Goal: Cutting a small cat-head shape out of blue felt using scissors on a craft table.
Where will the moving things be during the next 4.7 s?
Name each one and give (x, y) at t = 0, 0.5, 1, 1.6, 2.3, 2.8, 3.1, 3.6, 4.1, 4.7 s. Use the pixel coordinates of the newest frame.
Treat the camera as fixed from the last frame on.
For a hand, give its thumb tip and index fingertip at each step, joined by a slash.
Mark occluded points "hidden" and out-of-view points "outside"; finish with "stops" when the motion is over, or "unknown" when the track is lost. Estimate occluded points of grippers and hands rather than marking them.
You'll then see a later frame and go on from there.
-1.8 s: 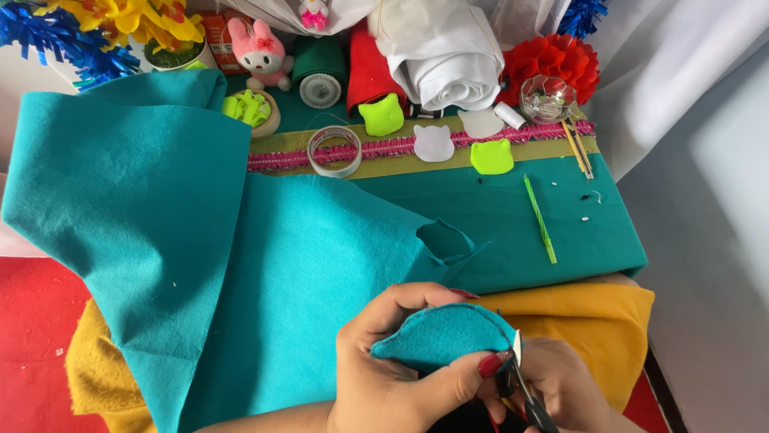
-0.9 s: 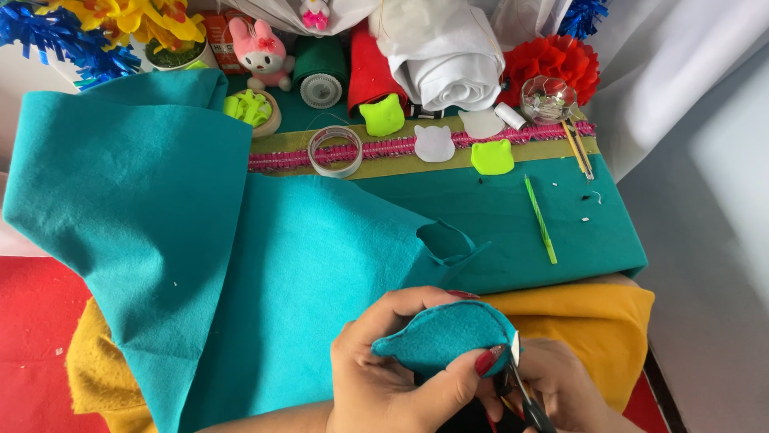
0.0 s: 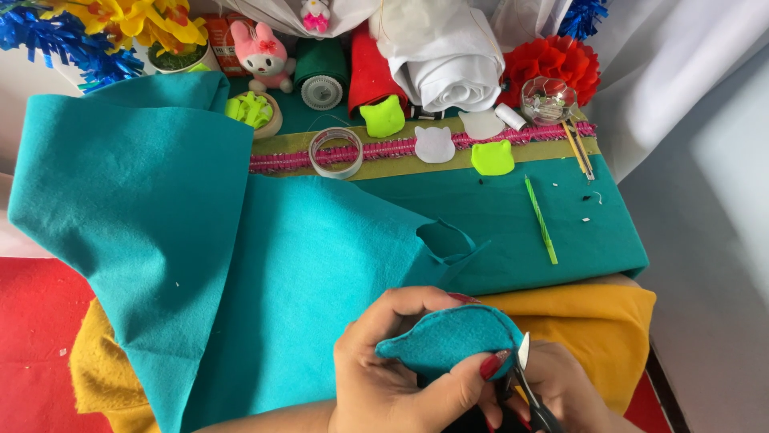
blue felt cat-head cutout: (454, 340) (450, 346) (454, 341) (453, 333) (460, 346) (457, 337) (465, 344) (462, 346) (465, 350) (468, 348)
left hand: (501, 360)/(466, 311) (497, 364)/(461, 313) (496, 360)/(463, 310) (487, 359)/(444, 295) (502, 365)/(467, 310) (490, 362)/(445, 296) (497, 365)/(458, 299) (492, 366)/(454, 299) (501, 367)/(461, 294) (505, 370)/(458, 281)
right hand: (514, 397)/(515, 386) (508, 416)/(481, 381) (497, 400)/(486, 382) (514, 418)/(482, 387) (533, 420)/(480, 381) (514, 411)/(486, 391) (509, 415)/(505, 398) (529, 420)/(479, 378) (530, 421)/(487, 387) (546, 424)/(485, 383)

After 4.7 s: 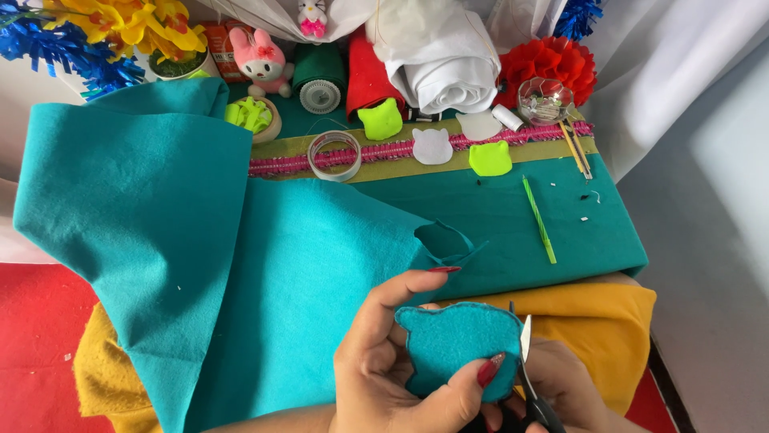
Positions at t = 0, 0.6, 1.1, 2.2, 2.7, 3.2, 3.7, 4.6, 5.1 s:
blue felt cat-head cutout: (463, 344) (461, 344) (467, 349) (474, 338) (440, 266) (428, 258) (410, 251) (419, 278) (445, 317)
black-handled scissors: (524, 376) (521, 376) (527, 376) (533, 371) (547, 331) (539, 324) (536, 336) (551, 293) (515, 296)
left hand: (498, 365)/(453, 278) (493, 361)/(447, 276) (499, 362)/(452, 277) (495, 359)/(441, 270) (453, 296)/(404, 229) (414, 288)/(414, 261) (414, 301)/(405, 232) (419, 304)/(390, 211) (442, 350)/(432, 262)
right hand: (542, 419)/(483, 381) (532, 417)/(486, 399) (506, 378)/(501, 381) (542, 416)/(494, 397) (541, 378)/(508, 360) (500, 359)/(510, 291) (501, 372)/(516, 329) (521, 316)/(526, 304) (475, 321)/(485, 302)

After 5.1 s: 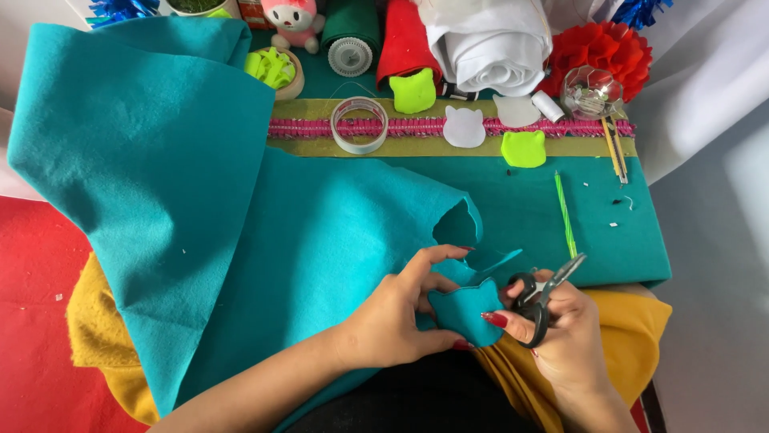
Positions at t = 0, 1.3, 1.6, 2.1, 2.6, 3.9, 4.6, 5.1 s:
blue felt cat-head cutout: (469, 310) (463, 277) (466, 273) (469, 280) (467, 280) (471, 285) (478, 290) (476, 290)
black-handled scissors: (542, 297) (545, 334) (513, 350) (511, 350) (510, 347) (515, 351) (524, 351) (521, 351)
left hand: (467, 346)/(466, 253) (475, 319)/(465, 283) (479, 320)/(464, 273) (494, 329)/(470, 287) (495, 328)/(470, 289) (492, 324)/(477, 296) (504, 334)/(490, 302) (503, 336)/(489, 302)
right hand: (496, 318)/(508, 299) (542, 398)/(500, 337) (502, 423)/(482, 370) (506, 421)/(478, 370) (499, 412)/(479, 361) (495, 415)/(478, 357) (519, 418)/(489, 358) (505, 411)/(498, 375)

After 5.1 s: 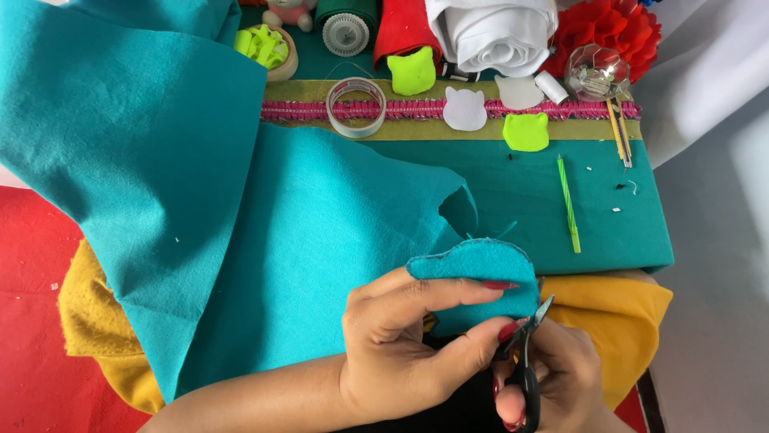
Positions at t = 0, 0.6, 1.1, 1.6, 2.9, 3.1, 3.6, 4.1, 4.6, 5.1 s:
blue felt cat-head cutout: (479, 278) (480, 283) (479, 285) (483, 288) (482, 291) (485, 296) stops
left hand: (507, 325)/(493, 290) (510, 328)/(498, 297) (510, 332)/(495, 303) (512, 331)/(501, 307) (515, 335)/(504, 308) (511, 339)/(501, 315) (512, 341)/(500, 317) (516, 343)/(507, 319) stops
right hand: (507, 401)/(499, 363) (510, 408)/(504, 369) (505, 404)/(501, 366) (514, 411)/(507, 373) (519, 414)/(506, 378) (519, 414)/(506, 372) (515, 412)/(511, 372) (518, 411)/(509, 370) (522, 415)/(507, 366) (515, 411)/(510, 366)

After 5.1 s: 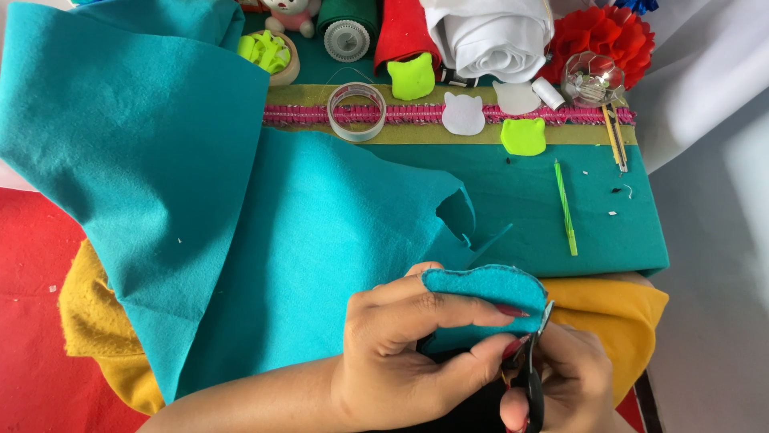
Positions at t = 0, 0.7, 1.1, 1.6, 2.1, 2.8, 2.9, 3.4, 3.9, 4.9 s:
blue felt cat-head cutout: (487, 298) (487, 296) (487, 296) (450, 243) (456, 265) (464, 246) (472, 246) (493, 278) (497, 283) (494, 300)
black-handled scissors: (531, 346) (532, 351) (536, 341) (561, 265) (545, 260) (578, 280) (540, 301) (517, 333) (530, 344) (536, 343)
left hand: (513, 345)/(503, 318) (510, 346)/(505, 316) (506, 335)/(504, 315) (466, 292)/(479, 209) (445, 284)/(479, 170) (463, 273)/(465, 262) (463, 265)/(466, 261) (484, 304)/(494, 295) (515, 328)/(498, 308) (521, 336)/(513, 313)
right hand: (512, 410)/(507, 367) (503, 399)/(503, 361) (516, 400)/(508, 361) (533, 313)/(536, 247) (491, 288)/(517, 254) (520, 301)/(516, 303) (513, 345)/(505, 338) (501, 385)/(497, 351) (516, 404)/(494, 349) (517, 411)/(512, 373)

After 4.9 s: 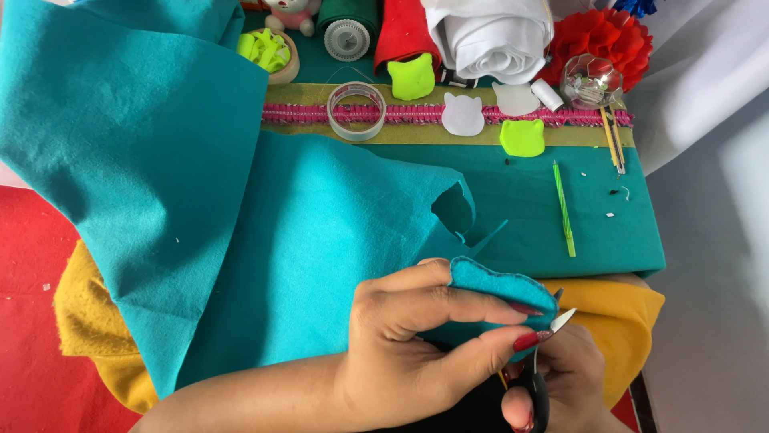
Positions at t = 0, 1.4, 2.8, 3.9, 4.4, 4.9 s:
blue felt cat-head cutout: (499, 301) (510, 300) (514, 295) (513, 305) stops
left hand: (525, 336)/(517, 313) (533, 334)/(529, 311) (537, 328)/(534, 308) (536, 331)/(538, 322) (535, 335)/(534, 323) (532, 336)/(534, 333)
right hand: (520, 411)/(513, 373) (522, 412)/(503, 363) (518, 402)/(516, 369) (522, 406)/(510, 362) (520, 405)/(503, 359) (526, 408)/(502, 363)

